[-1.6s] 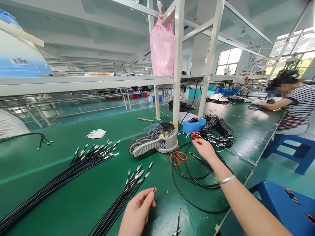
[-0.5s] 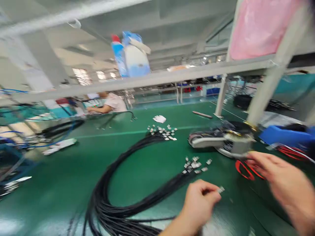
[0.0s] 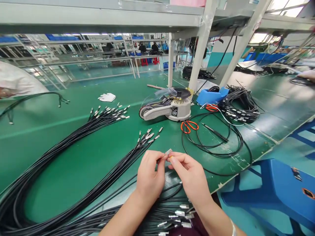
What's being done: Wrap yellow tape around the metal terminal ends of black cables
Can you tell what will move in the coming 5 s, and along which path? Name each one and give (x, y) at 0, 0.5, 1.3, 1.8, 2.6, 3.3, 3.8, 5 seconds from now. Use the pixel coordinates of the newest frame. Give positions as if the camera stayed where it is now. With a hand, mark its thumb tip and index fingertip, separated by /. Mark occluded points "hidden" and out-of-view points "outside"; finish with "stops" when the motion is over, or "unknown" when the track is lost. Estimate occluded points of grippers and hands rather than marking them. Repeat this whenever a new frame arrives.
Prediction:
black cable with metal terminal: (167, 153) (167, 153) (168, 151) (167, 152) (166, 151) (167, 152) (166, 152) (177, 160)
piece of yellow tape: (168, 155) (167, 156) (168, 154) (166, 154) (165, 152) (167, 153) (166, 152) (175, 160)
left hand: (165, 158)/(167, 160) (163, 159)/(168, 160) (163, 158)/(169, 156) (162, 156)/(166, 156) (162, 156)/(164, 157) (165, 155)/(165, 162) (166, 155)/(166, 160) (175, 164)/(172, 171)
right hand: (172, 158)/(169, 162) (168, 156)/(168, 163) (168, 155)/(167, 161) (168, 154)/(166, 158) (165, 154)/(167, 158) (170, 156)/(170, 161) (169, 156)/(169, 161) (183, 156)/(180, 158)

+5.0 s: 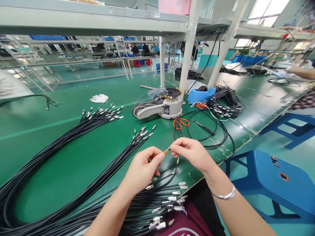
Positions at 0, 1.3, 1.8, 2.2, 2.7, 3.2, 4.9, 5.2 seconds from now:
black cable with metal terminal: (167, 151) (165, 162) (174, 158) (176, 160) (174, 162) (178, 179) (168, 138) (166, 136)
piece of yellow tape: (166, 152) (171, 157) (175, 158) hidden hidden hidden hidden hidden
left hand: (166, 155)/(163, 162) (154, 172)/(156, 178) (174, 160)/(173, 167) (177, 160)/(177, 166) (173, 162)/(172, 172) (174, 173)/(173, 184) (166, 141)/(170, 141) (163, 141)/(166, 139)
right hand: (172, 147)/(170, 150) (174, 154)/(175, 157) (177, 155)/(178, 159) (178, 157)/(179, 161) (177, 160)/(178, 163) (183, 178)/(185, 182) (171, 93)/(169, 100) unknown

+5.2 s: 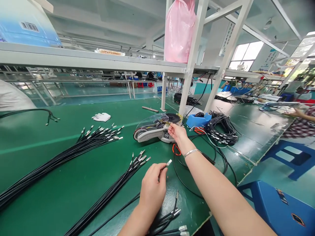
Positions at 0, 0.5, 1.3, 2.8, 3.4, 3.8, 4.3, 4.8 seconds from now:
black cable with metal terminal: (168, 164) (176, 168) (178, 171) (176, 170) (177, 170) (180, 172) (184, 185) (187, 182)
piece of yellow tape: hidden (178, 172) (179, 173) (175, 171) (177, 170) (179, 172) (185, 186) (188, 183)
left hand: (165, 170)/(168, 167) (173, 174)/(176, 171) (172, 177)/(181, 177) (173, 173)/(174, 178) (177, 173)/(177, 179) (180, 177)/(179, 186) (184, 188)/(180, 199) (188, 183)/(188, 195)

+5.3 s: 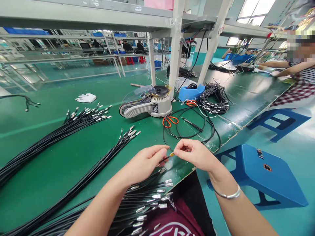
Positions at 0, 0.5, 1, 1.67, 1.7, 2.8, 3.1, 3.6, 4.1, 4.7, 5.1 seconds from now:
black cable with metal terminal: (170, 155) (172, 157) (174, 155) (176, 157) (176, 157) (175, 169) stops
black cable with metal terminal: hidden hidden hidden hidden hidden (134, 136) (142, 142) (151, 145) (148, 145) (147, 143) (145, 143)
piece of yellow tape: hidden hidden hidden hidden hidden hidden hidden hidden hidden (167, 93) (152, 133)
left hand: (168, 152)/(171, 160) (171, 160)/(170, 169) (174, 157)/(172, 165) (175, 156)/(175, 164) (175, 156)/(175, 164) (126, 146)/(129, 148) (137, 148)/(138, 149) (149, 147)/(152, 148) (147, 147)/(151, 148) (143, 148)/(147, 146) (142, 147)/(145, 144)
right hand: (175, 153)/(178, 155) (177, 153)/(178, 157) (177, 152)/(179, 157) (177, 156)/(179, 160) (177, 156)/(179, 160) (186, 160)/(186, 167) (164, 145)/(164, 150) (152, 143)/(154, 146) (155, 126)/(157, 130) (165, 92)/(165, 94) (153, 129)/(154, 132)

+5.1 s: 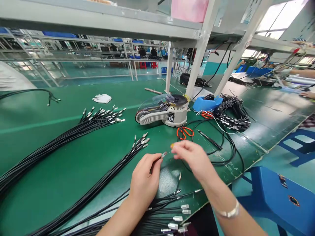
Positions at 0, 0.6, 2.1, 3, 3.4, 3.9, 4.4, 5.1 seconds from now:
black cable with metal terminal: (163, 155) (165, 157) (162, 155) (163, 155) (163, 156) (165, 159) (166, 178) (176, 171)
piece of yellow tape: (172, 146) (165, 159) (163, 156) (163, 156) (163, 156) (163, 161) (166, 178) (176, 171)
left hand: (160, 160)/(163, 157) (160, 164)/(165, 165) (157, 160)/(160, 158) (158, 159)/(159, 163) (162, 159)/(160, 166) (165, 163)/(161, 174) (167, 181)/(161, 191) (176, 172)/(172, 179)
right hand: (174, 141)/(174, 144) (166, 160)/(164, 164) (169, 162)/(164, 156) (164, 159)/(164, 162) (164, 160)/(164, 163) (165, 163)/(166, 166) (168, 179)/(166, 178) (179, 167)/(178, 170)

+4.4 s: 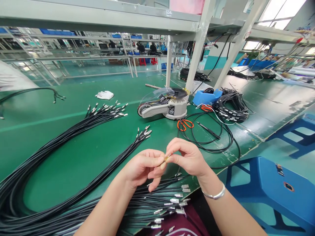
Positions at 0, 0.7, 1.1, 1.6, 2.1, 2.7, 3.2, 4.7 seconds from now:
black cable with metal terminal: (166, 158) (175, 155) (179, 157) (173, 157) (178, 156) (181, 159) (181, 160) hidden
piece of yellow tape: (166, 158) (175, 155) (176, 155) (177, 154) (180, 155) hidden hidden hidden
left hand: (167, 159)/(163, 169) (175, 155)/(172, 162) (181, 159)/(175, 169) (167, 163)/(166, 166) (177, 158)/(175, 167) (179, 159)/(179, 169) (181, 161)/(182, 170) (161, 148)/(164, 150)
right hand: (168, 159)/(166, 158) (178, 151)/(178, 154) (181, 157)/(179, 160) (180, 153)/(180, 156) (181, 154)/(182, 157) (182, 158)/(184, 162) (183, 160)/(184, 163) (168, 135)/(169, 139)

